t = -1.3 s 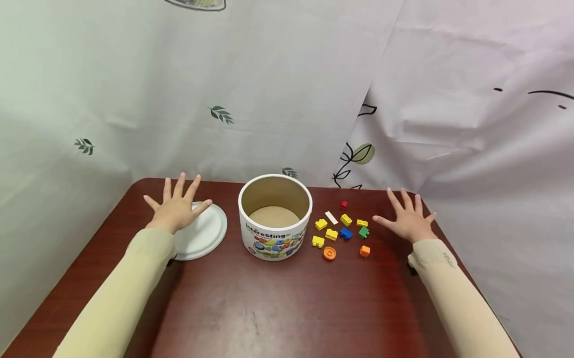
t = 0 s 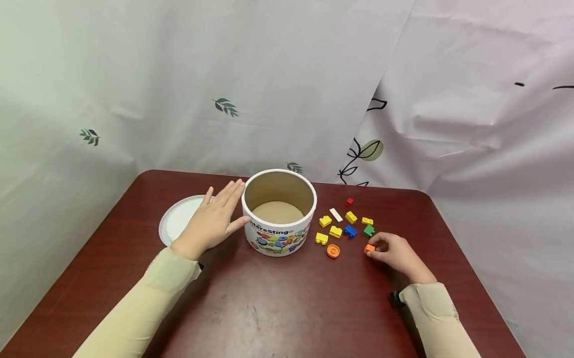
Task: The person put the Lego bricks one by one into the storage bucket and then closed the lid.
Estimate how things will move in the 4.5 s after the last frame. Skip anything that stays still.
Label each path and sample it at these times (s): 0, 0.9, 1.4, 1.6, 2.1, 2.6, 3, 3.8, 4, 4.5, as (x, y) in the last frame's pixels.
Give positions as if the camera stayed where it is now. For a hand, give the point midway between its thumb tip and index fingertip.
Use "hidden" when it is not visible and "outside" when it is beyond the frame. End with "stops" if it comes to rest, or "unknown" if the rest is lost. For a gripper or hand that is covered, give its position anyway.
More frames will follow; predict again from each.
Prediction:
orange square Lego brick: (370, 249) (369, 237) (357, 225) (352, 218) (338, 205) (323, 194) (303, 184) (265, 212) stops
right hand: (366, 251) (367, 240) (356, 227) (351, 219) (337, 206) (322, 194) (302, 184) (273, 186) (280, 183) (313, 198)

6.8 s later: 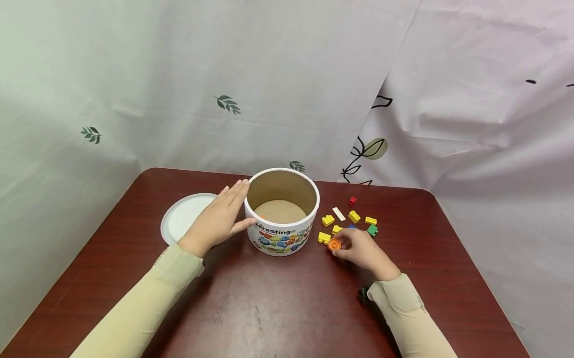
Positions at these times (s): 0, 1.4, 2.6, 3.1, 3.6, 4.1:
orange round Lego piece: (335, 245) (322, 205) (277, 198) (300, 217) stops
right hand: (330, 250) (319, 210) (277, 187) (296, 186) (317, 211) (320, 230)

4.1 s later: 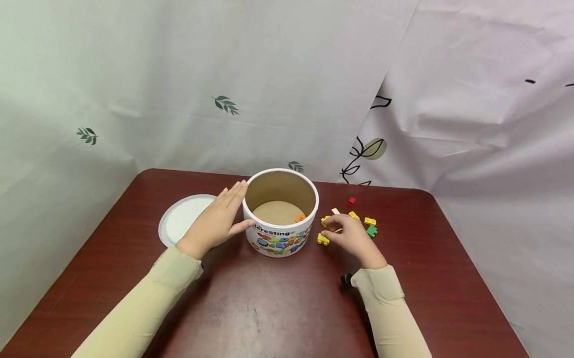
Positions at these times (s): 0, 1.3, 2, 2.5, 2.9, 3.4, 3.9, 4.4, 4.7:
yellow Lego brick: (323, 240) (323, 239) (321, 231) (324, 218) (330, 209) (328, 192) (303, 182) (283, 183) (272, 211)
right hand: (319, 231) (320, 244) (319, 236) (323, 222) (329, 213) (327, 196) (301, 186) (281, 185) (279, 185)

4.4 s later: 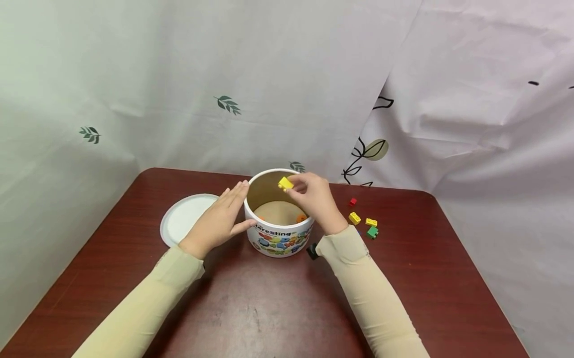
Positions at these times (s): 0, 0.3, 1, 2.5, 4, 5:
yellow Lego brick: (285, 184) (276, 212) stops
blue Lego brick: hidden (356, 231) hidden (353, 232) (349, 217) (332, 201)
right hand: (283, 186) (281, 185) (318, 192) (348, 233) (345, 220) (328, 205)

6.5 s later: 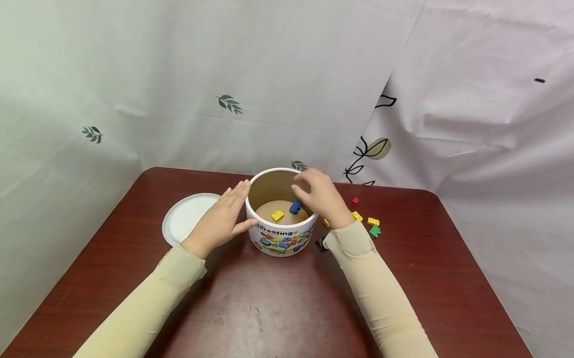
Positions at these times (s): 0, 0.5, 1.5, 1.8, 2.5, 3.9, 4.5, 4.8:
yellow Lego brick: (341, 232) (341, 232) (341, 230) (340, 231) (340, 232) (337, 202) (322, 187) (310, 185)
right hand: (289, 184) (314, 191) (334, 231) (336, 234) (337, 234) (335, 204) (320, 190) (307, 187)

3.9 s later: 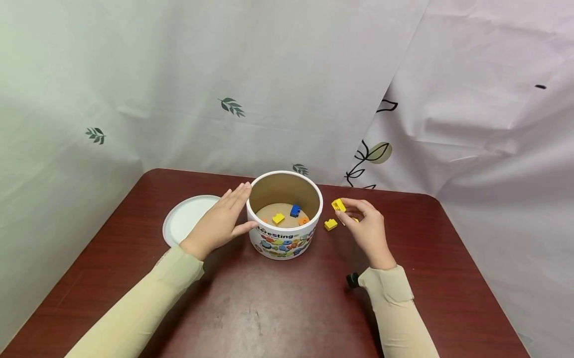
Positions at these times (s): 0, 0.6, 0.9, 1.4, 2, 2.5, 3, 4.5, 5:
yellow Lego brick: (338, 205) (323, 190) (311, 188) (291, 189) (261, 214) stops
yellow Lego brick: (331, 225) (331, 225) (331, 225) (331, 225) (331, 225) (331, 225) (331, 225) (330, 220) (330, 210)
right hand: (336, 207) (321, 193) (308, 190) (288, 190) (287, 182) (319, 188) (327, 212) (327, 221) (328, 211)

